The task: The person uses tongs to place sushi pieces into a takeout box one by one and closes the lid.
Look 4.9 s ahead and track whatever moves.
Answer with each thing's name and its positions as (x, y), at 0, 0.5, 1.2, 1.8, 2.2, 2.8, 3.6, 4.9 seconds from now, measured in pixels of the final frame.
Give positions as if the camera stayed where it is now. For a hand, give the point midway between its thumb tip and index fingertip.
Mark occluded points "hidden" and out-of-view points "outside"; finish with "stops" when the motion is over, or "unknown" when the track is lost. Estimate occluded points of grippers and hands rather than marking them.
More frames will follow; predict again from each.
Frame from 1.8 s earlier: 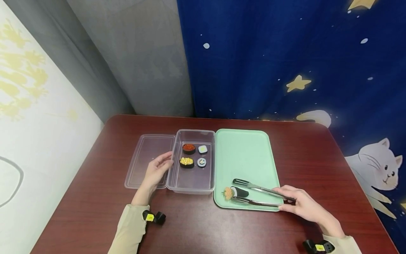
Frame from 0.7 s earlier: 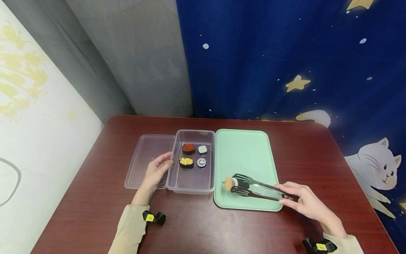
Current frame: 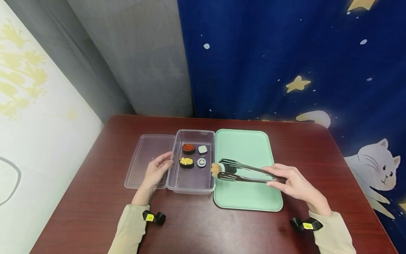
metal tongs: (252, 174) (229, 169) (219, 169) (216, 169) (214, 167) (213, 167) (213, 168) (250, 150)
cone-shaped hand roll sushi: (223, 169) (201, 167) (192, 169) (191, 174) stops
right hand: (262, 179) (238, 171) (225, 171) (224, 170) (218, 168) (218, 168) (219, 169) (256, 159)

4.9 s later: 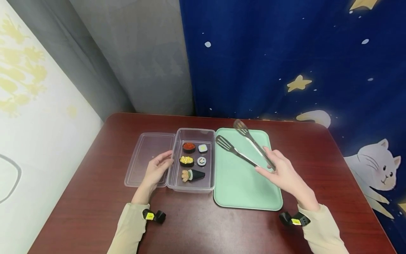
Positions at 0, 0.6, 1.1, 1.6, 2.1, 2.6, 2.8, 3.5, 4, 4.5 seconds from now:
metal tongs: (251, 150) (291, 162) (294, 167) (292, 168) stops
left hand: (168, 157) (168, 157) (168, 157) (168, 157) (167, 157) (150, 152) (140, 152) (125, 156) (126, 159) (125, 160)
right hand: (257, 158) (290, 165) (294, 171) (290, 174) (292, 166) (259, 145) (233, 139) (156, 144) (146, 150) (155, 151)

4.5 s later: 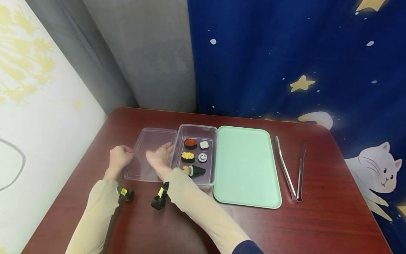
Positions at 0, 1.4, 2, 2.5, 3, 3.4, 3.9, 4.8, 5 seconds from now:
clear plastic lid: (150, 154) (127, 127) (123, 124) (122, 124) (127, 123) (140, 117) (165, 115) (193, 132) (194, 138)
left hand: (127, 154) (100, 137) (98, 128) (96, 125) (95, 126) (106, 116) (137, 113) (166, 125) (168, 133)
right hand: (156, 146) (147, 124) (146, 117) (144, 116) (145, 116) (162, 113) (188, 113) (215, 134) (214, 141)

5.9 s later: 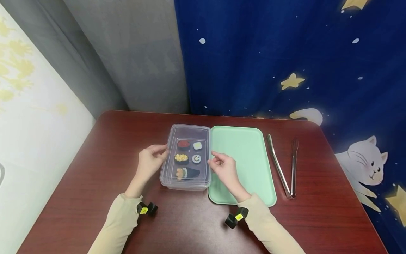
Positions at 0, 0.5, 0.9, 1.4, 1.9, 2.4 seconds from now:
left hand: (163, 148) (164, 151) (160, 140) (170, 128) (170, 128) unknown
right hand: (206, 157) (205, 159) (209, 146) (205, 130) (204, 131) unknown

